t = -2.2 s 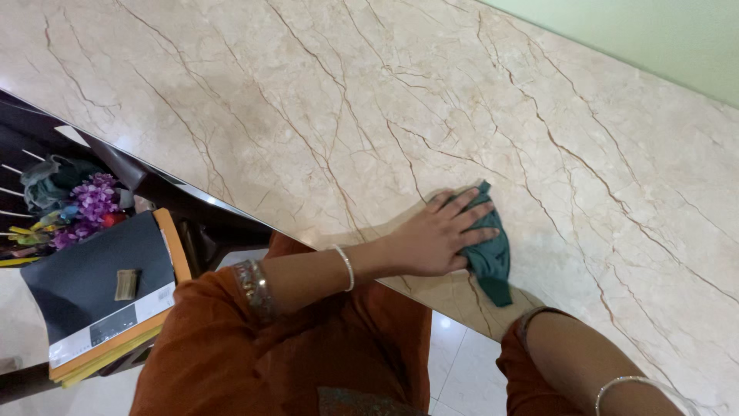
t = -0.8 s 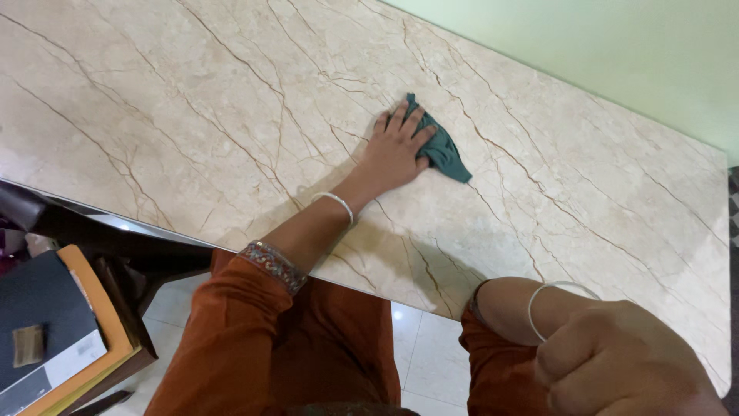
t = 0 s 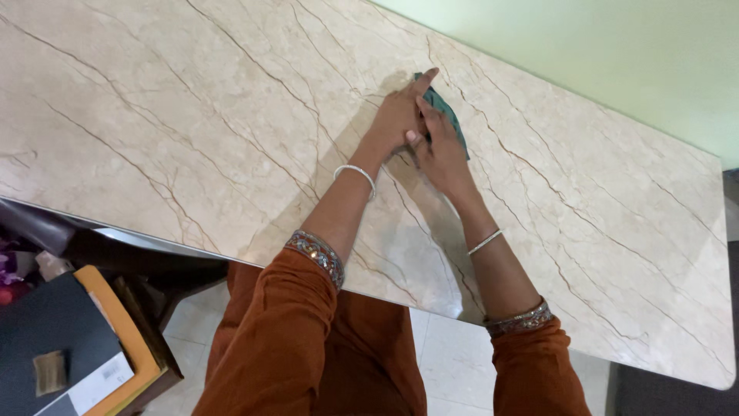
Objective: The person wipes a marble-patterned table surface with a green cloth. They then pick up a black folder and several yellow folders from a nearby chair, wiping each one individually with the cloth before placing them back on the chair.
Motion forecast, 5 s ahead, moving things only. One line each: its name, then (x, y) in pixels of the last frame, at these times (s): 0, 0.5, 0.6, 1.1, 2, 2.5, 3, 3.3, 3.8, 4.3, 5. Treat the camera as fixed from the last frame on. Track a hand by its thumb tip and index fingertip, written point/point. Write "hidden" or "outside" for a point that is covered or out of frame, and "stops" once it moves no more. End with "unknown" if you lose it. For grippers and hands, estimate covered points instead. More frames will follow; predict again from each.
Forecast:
green cloth: (446, 116) (497, 95) (529, 98) (451, 101) (439, 112) (420, 164) (469, 249) (508, 205) (553, 129) (568, 96) (599, 217)
left hand: (427, 113)/(433, 66) (418, 108)/(433, 70) (419, 108)/(435, 75) (429, 100)/(434, 69) (433, 112)/(436, 88) (423, 184)/(421, 159) (466, 286)/(475, 234) (503, 228)/(509, 186) (550, 131)/(545, 106) (549, 105)/(550, 83) (574, 236)/(580, 201)
right hand: (412, 128)/(422, 96) (462, 110)/(476, 89) (490, 103)/(507, 86) (417, 125)/(423, 98) (403, 133)/(416, 107) (400, 202)/(422, 164) (452, 277)/(455, 251) (495, 222)/(495, 199) (536, 140)/(544, 122) (549, 107)/(566, 87) (564, 226)/(596, 204)

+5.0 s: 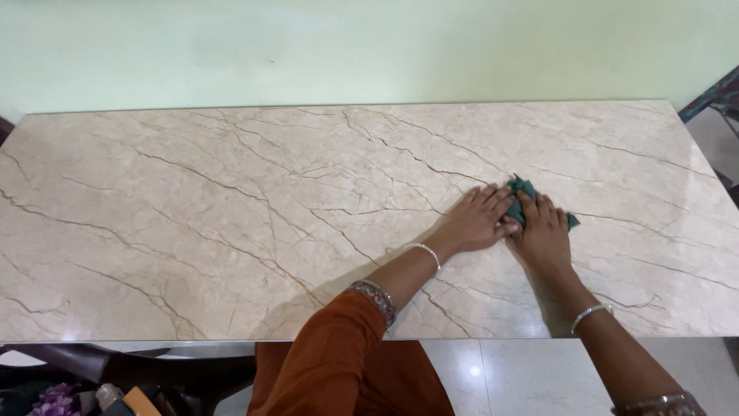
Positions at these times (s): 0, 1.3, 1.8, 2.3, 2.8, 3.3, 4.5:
green cloth: (529, 201) (297, 253) (253, 180) (212, 113) (176, 140) (144, 231) (338, 214)
left hand: (514, 227)/(508, 194) (295, 293)/(281, 253) (253, 205)/(239, 180) (207, 128)/(199, 116) (168, 156)/(164, 144) (143, 255)/(131, 236) (335, 235)/(323, 211)
right hand: (506, 222)/(523, 191) (288, 284)/(287, 246) (247, 203)/(243, 174) (209, 131)/(206, 109) (171, 162)/(170, 139) (144, 262)/(133, 231) (334, 244)/(330, 211)

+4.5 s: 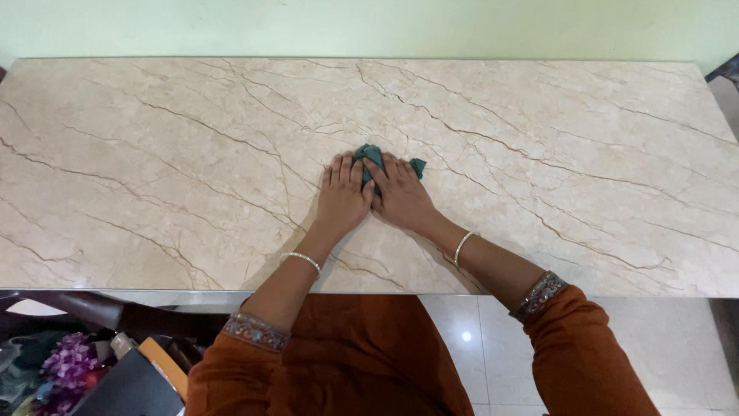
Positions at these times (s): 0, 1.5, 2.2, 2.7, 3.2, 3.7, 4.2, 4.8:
green cloth: (375, 162) (411, 146) (342, 246) (256, 267) (345, 265) (355, 260) (354, 256) (349, 260)
left hand: (371, 184)/(358, 159) (403, 166)/(392, 146) (341, 272)/(328, 244) (253, 291)/(238, 268) (220, 365)/(200, 342) outside outside (83, 412)/(74, 414)
right hand: (371, 193)/(369, 158) (405, 165)/(406, 142) (344, 270)/(339, 240) (260, 293)/(251, 265) (349, 291)/(353, 266) (363, 285)/(367, 262) (366, 284)/(366, 262) (356, 286)/(362, 263)

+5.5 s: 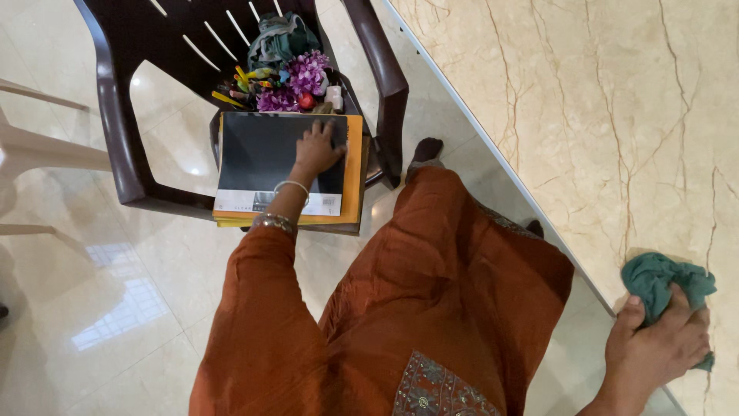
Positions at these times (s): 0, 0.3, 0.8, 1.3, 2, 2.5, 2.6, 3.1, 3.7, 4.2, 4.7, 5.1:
green cloth: (667, 287) (668, 285) (674, 281) (675, 293) (662, 298) outside outside (721, 272) outside outside outside (684, 196)
black folder with white strip: (278, 162) (278, 162) (278, 162) (285, 163) (337, 123) outside outside outside outside outside outside outside
left hand: (344, 152)/(331, 120) (348, 174)/(336, 144) (351, 202)/(351, 182) (321, 208)/(325, 196) (291, 151)/(294, 162) (618, 248)/(631, 255) (614, 249)/(636, 267) (729, 152)/outside outside outside outside outside
right hand: (635, 311)/(670, 304) (637, 309)/(673, 302) (640, 308)/(676, 301) (645, 316)/(680, 306) (636, 314)/(673, 295) outside outside (678, 300)/(715, 267) outside outside (717, 158)/outside (662, 229)/(684, 189)

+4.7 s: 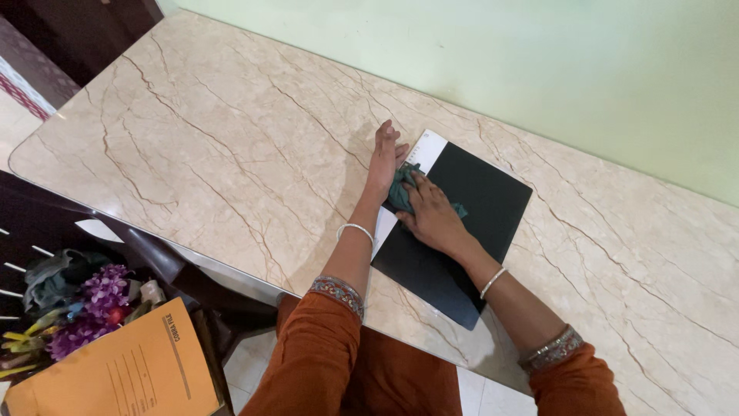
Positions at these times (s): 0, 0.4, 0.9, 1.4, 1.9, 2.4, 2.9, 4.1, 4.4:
green cloth: (409, 190) (394, 248) (487, 185) (451, 199) (415, 220) (503, 172) (409, 233) (465, 284) (431, 286)
black folder with white strip: (450, 225) (452, 226) (497, 200) (460, 208) (459, 206) (469, 209) (466, 206) (420, 210) (419, 219)
left hand: (388, 129)/(390, 122) (389, 131)/(395, 126) (406, 139)/(405, 130) (409, 138)/(406, 131) (423, 163)/(428, 146) (432, 167)/(441, 153) (427, 162)/(433, 152) (384, 122)/(421, 115) (407, 145)/(421, 147)
right hand: (399, 214)/(407, 182) (400, 275)/(391, 244) (480, 204)/(490, 179) (451, 222)/(451, 194) (420, 249)/(416, 219) (491, 188)/(504, 167) (404, 262)/(409, 227) (469, 276)/(462, 276) (442, 289)/(421, 282)

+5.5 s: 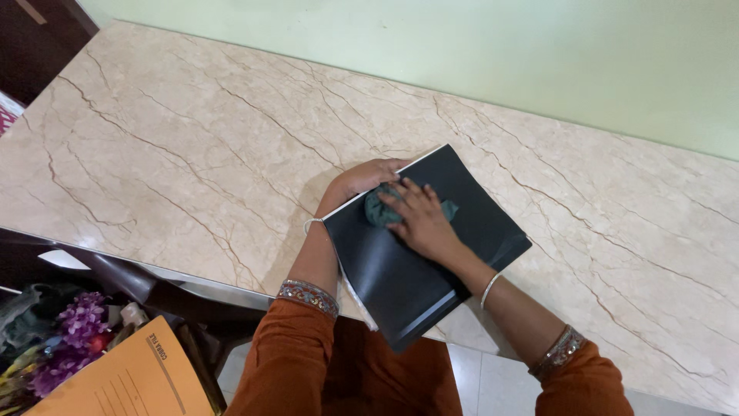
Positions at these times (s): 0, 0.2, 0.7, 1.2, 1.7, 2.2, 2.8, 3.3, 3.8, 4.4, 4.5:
green cloth: (390, 206) (436, 173) (374, 230) (448, 172) (367, 246) (462, 166) (482, 161) (482, 165) (526, 155) (547, 165) (533, 179)
black folder with white strip: (423, 245) (425, 246) (425, 234) (418, 227) (416, 224) (410, 224) (407, 164) (407, 160) (428, 153) (455, 115) (442, 118)
left hand: (396, 179)/(411, 164) (398, 178)/(412, 166) (391, 174)/(406, 162) (382, 168)/(397, 154) (378, 166)/(392, 151) (376, 165)/(390, 150) (363, 127)/(370, 105) (368, 121)/(376, 99) (370, 120)/(366, 92) (367, 115)/(358, 90) (350, 113)/(341, 95)
right hand: (389, 231)/(380, 198) (430, 188)/(436, 158) (370, 262)/(372, 225) (433, 191)/(446, 166) (368, 272)/(366, 237) (451, 180)/(467, 158) (474, 167)/(489, 154) (471, 164)/(466, 156) (498, 167)/(502, 147) (510, 167)/(537, 146) (502, 173)/(525, 160)

